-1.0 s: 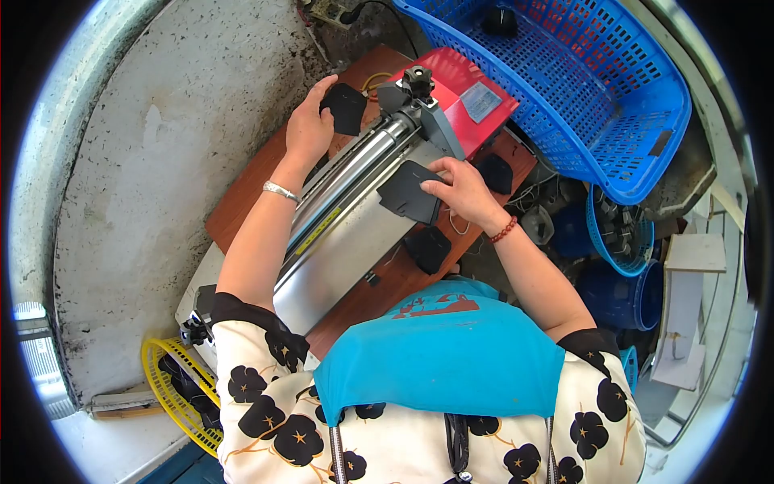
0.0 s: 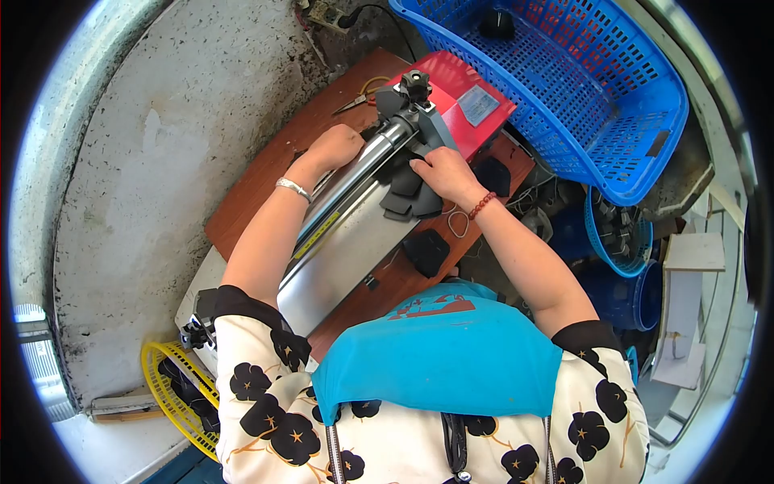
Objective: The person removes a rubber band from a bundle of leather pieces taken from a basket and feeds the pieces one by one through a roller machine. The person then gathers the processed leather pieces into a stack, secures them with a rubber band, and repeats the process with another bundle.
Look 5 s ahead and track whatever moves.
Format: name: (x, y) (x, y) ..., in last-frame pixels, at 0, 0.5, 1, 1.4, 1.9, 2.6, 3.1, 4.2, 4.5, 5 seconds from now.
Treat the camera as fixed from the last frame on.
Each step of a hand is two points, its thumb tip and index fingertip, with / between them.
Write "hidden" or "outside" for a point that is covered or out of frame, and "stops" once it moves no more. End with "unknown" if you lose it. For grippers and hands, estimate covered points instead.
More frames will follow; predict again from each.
black leather piece: (400, 173) (352, 121) (360, 131) (359, 128) (359, 128) (359, 128) (359, 128) hidden hidden hidden
black leather piece: (400, 200) (410, 189) (406, 186) (405, 183) (406, 185) (392, 183) (354, 110) (363, 128) hidden hidden
black leather piece: hidden hidden (416, 209) (416, 209) (416, 209) (409, 199) (388, 175) (398, 172) (352, 122) hidden
black leather piece: hidden hidden hidden hidden hidden hidden hidden (414, 199) (405, 182) (387, 170)
left hand: (354, 143)/(353, 150) (336, 123)/(347, 97) (348, 141)/(354, 139) (358, 141)/(355, 144) (358, 140)/(354, 144) (362, 132)/(351, 140) (335, 108)/(329, 111) (351, 142)/(363, 141) (348, 142)/(346, 140) (350, 150)/(355, 149)
right hand: (411, 167)/(429, 177) (422, 174)/(432, 178) (424, 178)/(436, 191) (422, 176)/(439, 190) (429, 179)/(443, 190) (422, 172)/(421, 184) (413, 154)/(410, 153) (431, 179)/(434, 189) (425, 167)/(426, 174) (416, 157)/(417, 160)

